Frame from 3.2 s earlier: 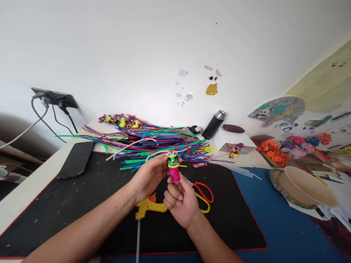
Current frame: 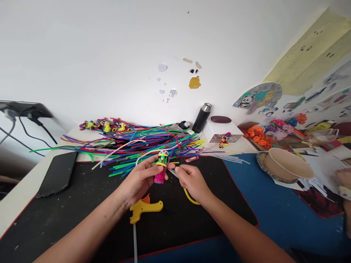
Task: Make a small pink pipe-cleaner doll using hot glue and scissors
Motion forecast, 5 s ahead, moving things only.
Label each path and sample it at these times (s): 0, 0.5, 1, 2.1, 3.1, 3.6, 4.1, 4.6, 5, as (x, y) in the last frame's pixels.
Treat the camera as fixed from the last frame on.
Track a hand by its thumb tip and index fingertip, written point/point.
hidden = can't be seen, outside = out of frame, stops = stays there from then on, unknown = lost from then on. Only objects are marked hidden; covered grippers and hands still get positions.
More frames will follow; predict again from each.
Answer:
pink pipe-cleaner doll with green and yellow head: (161, 167) (162, 167) (165, 172) (164, 174) (165, 173) (165, 173) (164, 169) stops
left hand: (166, 167)/(165, 157) (167, 168)/(166, 158) (171, 174)/(170, 162) (172, 176)/(172, 163) (172, 176)/(174, 163) (172, 176)/(173, 163) (170, 172)/(169, 159) stops
right hand: (174, 166)/(184, 180) (179, 159)/(178, 159) (175, 161)/(172, 159) (174, 165)/(171, 162) (175, 164)/(172, 162) (175, 164)/(172, 162) (177, 160)/(173, 159) (174, 159)/(171, 159) (172, 161)/(170, 162)

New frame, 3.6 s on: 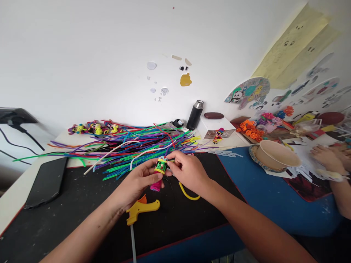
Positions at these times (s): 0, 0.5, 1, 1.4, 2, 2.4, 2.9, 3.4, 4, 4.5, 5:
left hand: (166, 175)/(168, 162) (164, 171)/(163, 157) (164, 171)/(164, 159) (165, 171)/(163, 158) (166, 174)/(162, 156) (165, 174)/(162, 157) (166, 176)/(163, 157) (164, 170)/(160, 156) (166, 171)/(156, 158) stops
right hand: (169, 163)/(166, 161) (171, 158)/(168, 157) (169, 158)/(166, 158) (166, 159)/(164, 160) (163, 161)/(160, 160) (163, 162)/(159, 161) (163, 161)/(158, 161) (173, 157)/(170, 157) (168, 159)/(166, 160) stops

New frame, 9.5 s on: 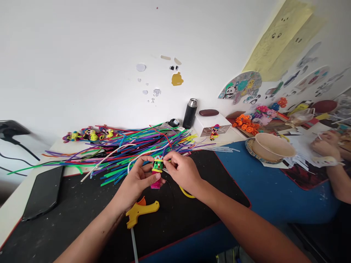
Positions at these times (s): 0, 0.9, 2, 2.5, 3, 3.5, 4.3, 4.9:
left hand: (162, 173)/(153, 162) (163, 175)/(153, 163) (164, 174)/(156, 163) (164, 174)/(155, 163) (158, 170)/(151, 158) (162, 172)/(153, 161) (160, 170)/(156, 157) (157, 169)/(159, 154)
right hand: (165, 161)/(164, 163) (167, 162)/(164, 163) (166, 162)/(164, 163) (165, 161)/(164, 163) (168, 160)/(168, 162) (164, 159)/(166, 164) (165, 167)/(165, 172) (160, 171)/(158, 172)

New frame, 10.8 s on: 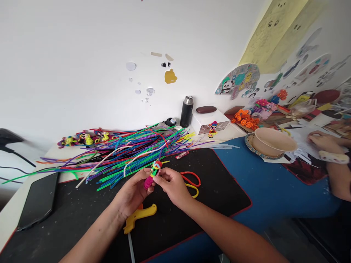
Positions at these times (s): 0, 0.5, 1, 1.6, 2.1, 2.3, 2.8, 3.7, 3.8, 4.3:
pink pipe-cleaner doll with green and yellow head: (153, 174) (155, 173) (158, 169) (158, 169) (158, 169) (158, 168) (158, 168) (151, 169) (149, 167) (147, 166)
left hand: (153, 173)/(151, 171) (155, 171)/(153, 172) (160, 174)/(157, 170) (159, 176)/(157, 171) (159, 175)/(157, 172) (160, 173)/(156, 170) (158, 171)/(155, 170) (151, 167)/(149, 169) (148, 165)/(149, 168) (147, 164)/(147, 166)
right hand: (152, 176)/(155, 178) (155, 173)/(157, 177) (158, 170)/(160, 174) stops

